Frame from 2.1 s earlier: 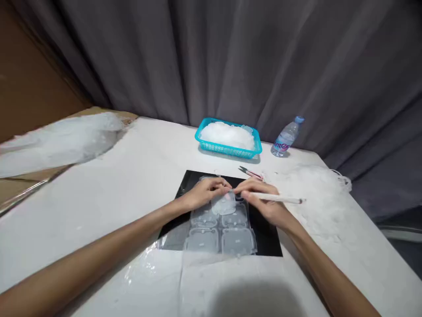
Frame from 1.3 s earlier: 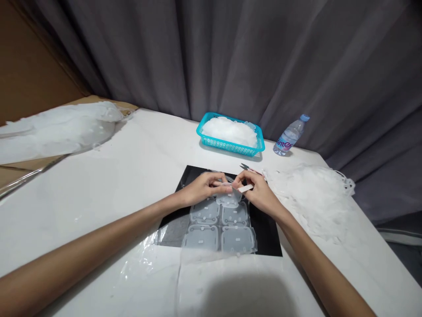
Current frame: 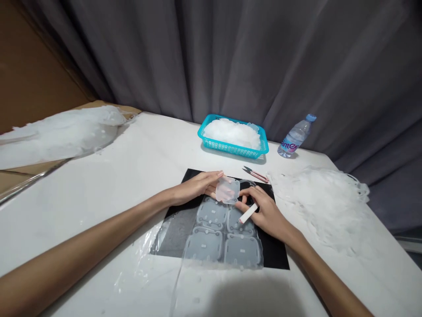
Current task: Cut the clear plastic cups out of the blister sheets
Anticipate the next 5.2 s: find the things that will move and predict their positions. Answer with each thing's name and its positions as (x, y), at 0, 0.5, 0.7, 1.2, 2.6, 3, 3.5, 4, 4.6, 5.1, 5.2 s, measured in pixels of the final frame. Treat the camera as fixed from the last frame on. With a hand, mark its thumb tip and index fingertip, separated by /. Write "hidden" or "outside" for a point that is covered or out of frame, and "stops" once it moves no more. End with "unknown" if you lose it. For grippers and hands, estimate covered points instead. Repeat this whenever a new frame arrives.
white craft knife: (249, 213) (249, 211) (249, 212) (256, 209) (248, 216) (247, 221) (250, 227) (242, 230) (252, 236) (277, 200) (264, 226)
clear plastic cup: hidden hidden hidden hidden (217, 194) (217, 194) (217, 194) (217, 194) (215, 196) (235, 180) (214, 193)
left hand: (226, 174)/(231, 185) (220, 163)/(232, 190) (221, 163)/(234, 189) (229, 182)/(236, 187) (217, 222)/(223, 194) (218, 225)/(223, 196) (219, 224)/(223, 196) (219, 223)/(224, 194) (219, 199)/(213, 207) (215, 195)/(204, 199) (210, 186)/(209, 206)
right hand: (237, 204)/(238, 200) (240, 198)/(243, 204) (241, 198)/(243, 204) (242, 194)/(240, 200) (224, 209)/(222, 208) (222, 214)/(220, 215) (227, 215)/(221, 217) (221, 216)/(218, 217) (225, 204)/(216, 198) (248, 180)/(242, 182) (229, 204)/(217, 201)

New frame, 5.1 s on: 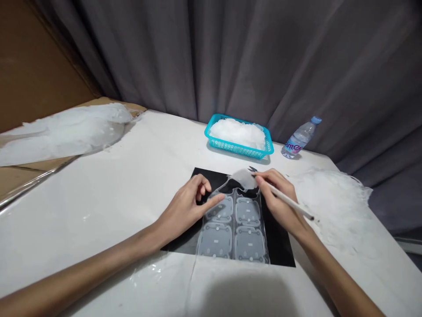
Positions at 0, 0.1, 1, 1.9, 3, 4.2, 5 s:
white craft knife: (286, 199) (275, 223) (232, 191) (244, 188) (257, 220) (250, 225) (302, 217)
clear plastic cup: (243, 180) (224, 192) (222, 213) (221, 206) (222, 199) (231, 114) (243, 118)
left hand: (224, 194)/(213, 197) (220, 185)/(218, 204) (226, 204)/(218, 204) (223, 223)/(224, 229) (205, 170)/(227, 183) (234, 117)/(228, 110) (246, 224)/(249, 191)
right hand: (257, 179)/(251, 181) (240, 203)/(228, 199) (229, 188)/(228, 188) (231, 185)/(231, 191) (249, 205)/(252, 200) (247, 201)/(244, 206) (268, 207)/(267, 207)

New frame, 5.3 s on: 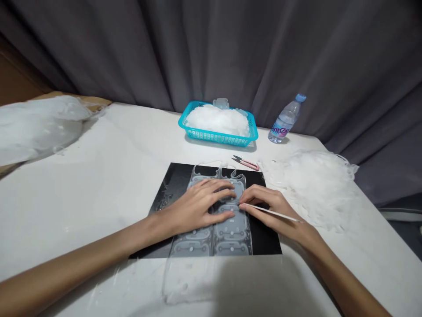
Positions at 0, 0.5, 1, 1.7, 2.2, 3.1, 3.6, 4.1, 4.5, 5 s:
white craft knife: (272, 213) (268, 217) (272, 220) (274, 227) (286, 213) (236, 194) (243, 235) (238, 243) (247, 230) (250, 211)
clear plastic cup: (232, 192) (232, 192) (232, 192) (231, 190) (232, 189) (228, 210) (212, 191) (202, 103) hidden hidden
left hand: (234, 214)/(235, 195) (234, 220)/(236, 195) (234, 220)/(235, 194) (234, 220)/(229, 172) (218, 176)/(225, 194) (222, 217)/(228, 226) (212, 166)/(220, 179) (203, 86)/(202, 86) (211, 211)/(215, 192) (211, 229)/(211, 197)
right hand: (242, 206)/(241, 209) (240, 209)/(236, 212) (245, 211)/(239, 212) (242, 195)/(233, 192) (243, 197)/(235, 195) (238, 176)/(238, 183) (226, 216)/(231, 210) (220, 239)/(228, 221) (232, 218)/(239, 220) (232, 203)/(215, 208)

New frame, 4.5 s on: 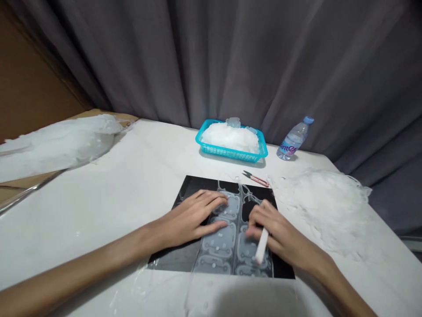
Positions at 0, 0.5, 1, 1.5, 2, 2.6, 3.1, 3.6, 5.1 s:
white craft knife: (262, 246) (267, 226) (263, 242) (259, 244) (261, 250) (248, 255) (274, 217) (268, 256) (250, 197)
clear plastic blister sheet: (235, 238) (236, 236) (234, 239) (235, 242) (236, 241) (235, 240) (234, 250) (227, 246) (228, 244)
clear plastic cup: (228, 207) (228, 207) (228, 207) (228, 207) (228, 207) (228, 207) (235, 195) (218, 212) (213, 221)
left hand: (226, 223)/(229, 204) (225, 242)/(225, 209) (227, 245)/(231, 212) (229, 246)/(230, 212) (227, 247)/(230, 212) (228, 237)/(214, 208) (222, 224)/(214, 233) (211, 202)/(212, 223) (213, 211)/(207, 217)
right hand: (247, 231)/(253, 235) (250, 216)/(231, 220) (231, 234)/(226, 233) (230, 235)/(222, 235) (233, 237)/(226, 237) (232, 233)/(219, 221) (258, 193)/(251, 196) (231, 235)/(219, 229) (234, 190)/(234, 202)

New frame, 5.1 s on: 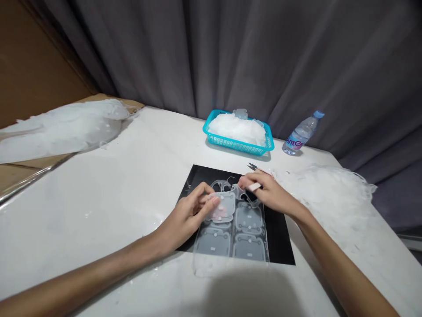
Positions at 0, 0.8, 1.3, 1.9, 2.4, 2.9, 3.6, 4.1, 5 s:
white craft knife: (255, 187) (247, 204) (253, 201) (238, 199) (253, 189) (258, 238) (328, 191) (312, 204) (283, 228)
clear plastic blister sheet: (233, 229) (234, 235) (233, 230) (233, 231) (242, 225) (238, 227) (244, 223) (233, 212) (229, 211)
clear plastic cup: (221, 207) (221, 223) (217, 211) (218, 210) (220, 212) (220, 209) (301, 162) hidden hidden
left hand: (219, 198)/(213, 203) (236, 216)/(223, 209) (229, 208)/(223, 206) (227, 206)/(216, 208) (227, 211)/(220, 208) (225, 211)/(220, 209) (234, 234)/(240, 206) (225, 225)/(220, 197) (245, 224)/(247, 192)
right hand: (240, 179)/(239, 191) (233, 196)/(230, 194) (236, 199)/(235, 209) (232, 194)/(231, 201) (247, 179)/(247, 172) (236, 213)/(236, 212) (320, 165)/(324, 164) (382, 164)/(365, 158) (255, 218)/(249, 218)

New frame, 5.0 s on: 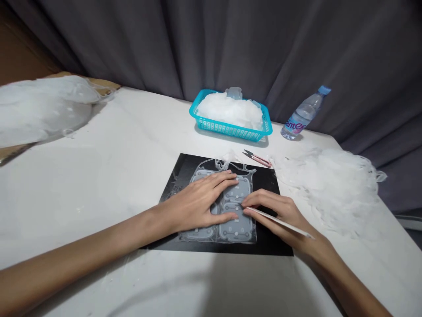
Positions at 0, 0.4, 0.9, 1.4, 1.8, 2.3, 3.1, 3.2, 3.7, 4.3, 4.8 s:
white craft knife: (280, 223) (277, 223) (283, 226) (272, 237) (279, 228) (274, 217) (288, 206) (290, 204) (287, 217) (273, 228) (274, 221)
clear plastic blister sheet: (220, 205) (221, 205) (220, 204) (220, 206) (222, 201) (221, 203) (222, 206) (222, 206) (224, 205) (226, 208) (220, 215)
clear plastic cup: (237, 188) (237, 188) (237, 188) (237, 188) (235, 185) (235, 188) (235, 193) (235, 193) (244, 198) (241, 191) (230, 191)
left hand: (238, 219)/(241, 183) (238, 217)/(240, 181) (237, 218)/(239, 182) (238, 221)/(238, 183) (240, 221)/(235, 169) (240, 224)/(235, 170) (241, 218)/(241, 185) (241, 212)/(242, 190) (230, 196)/(240, 192) (240, 198)/(227, 189) (237, 203)/(235, 191)
right hand: (249, 213)/(242, 212) (247, 212)/(238, 211) (255, 214)/(244, 213) (245, 216)/(238, 210) (249, 190)/(237, 183) (247, 203)/(235, 194) (252, 198)/(242, 198) (252, 198)/(242, 199) (276, 183)/(261, 186) (248, 202)/(247, 203) (243, 206)/(242, 204)

